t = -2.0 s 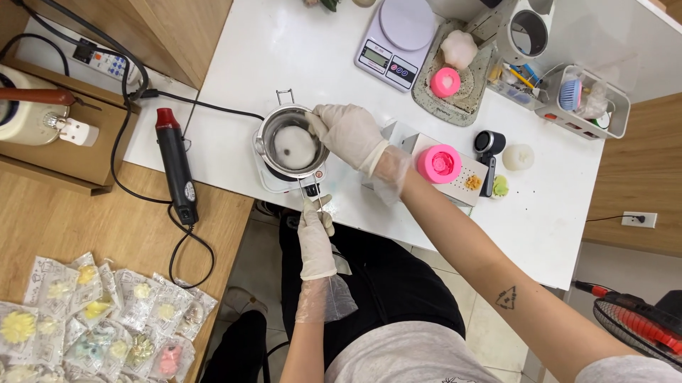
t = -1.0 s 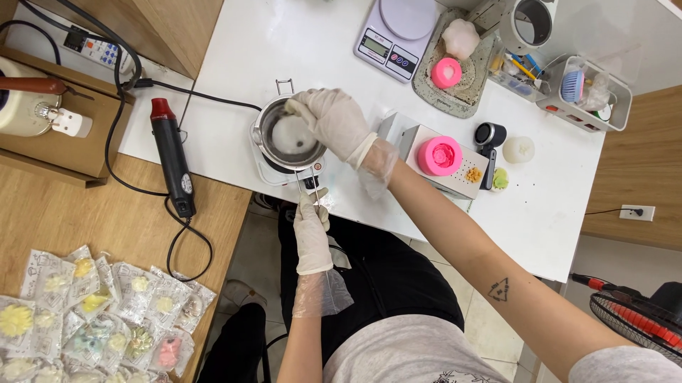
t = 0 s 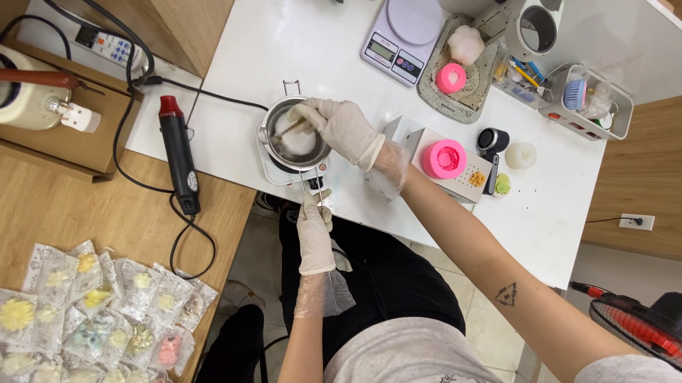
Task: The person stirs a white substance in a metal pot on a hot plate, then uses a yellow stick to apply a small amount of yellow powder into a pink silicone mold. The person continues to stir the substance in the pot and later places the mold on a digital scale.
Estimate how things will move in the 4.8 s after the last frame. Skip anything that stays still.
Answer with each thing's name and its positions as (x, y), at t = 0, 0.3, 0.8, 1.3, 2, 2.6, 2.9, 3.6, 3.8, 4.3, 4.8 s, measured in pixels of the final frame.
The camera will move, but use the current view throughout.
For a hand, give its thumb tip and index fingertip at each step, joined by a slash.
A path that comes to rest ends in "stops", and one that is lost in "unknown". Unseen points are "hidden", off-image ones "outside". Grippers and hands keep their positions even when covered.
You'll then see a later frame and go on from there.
thin metal stirring spoon: (290, 129) hidden hidden hidden hidden hidden (307, 130) (299, 124) (296, 123) (290, 120) (289, 133)
right hand: (299, 110)/(294, 117) (311, 121)/(325, 133) (310, 113)/(329, 118) (311, 116)/(328, 119) (304, 107)/(310, 103) (300, 106)/(301, 104) (310, 120)/(302, 103) (304, 106)/(297, 119) (306, 103)/(320, 110) (301, 105)/(298, 109) (294, 112)/(292, 127)

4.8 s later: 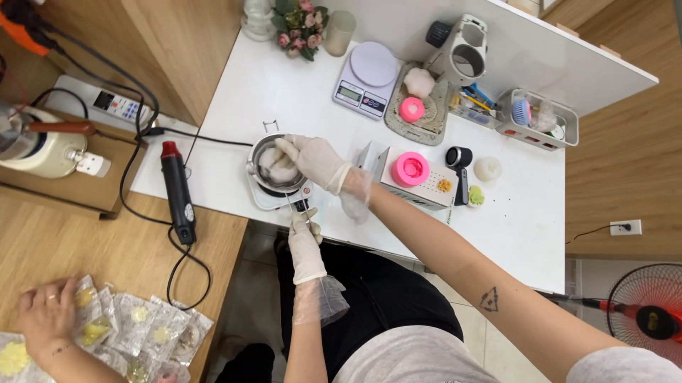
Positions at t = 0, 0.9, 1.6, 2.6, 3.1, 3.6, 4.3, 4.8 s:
small steel melting pot with wire handle: (279, 164) (279, 166) (278, 166) (284, 167) (288, 169) (294, 172) (296, 174) (291, 181)
thin metal stirring spoon: (276, 162) hidden hidden hidden (289, 147) (303, 151) (308, 158) (307, 171)
left hand: (296, 213)/(318, 211) (293, 213)/(312, 211) (294, 213)/(312, 212) (288, 219)/(304, 217) (284, 221)/(299, 222) (281, 221)/(297, 224) (285, 223)/(301, 225) (291, 233)/(305, 233)
right hand: (278, 143)/(279, 157) (295, 148)/(304, 156) (304, 152)/(304, 171) (292, 147)/(309, 153) (304, 142)/(310, 151) (309, 151)/(318, 153) (313, 161)/(319, 163) (323, 158)/(326, 154)

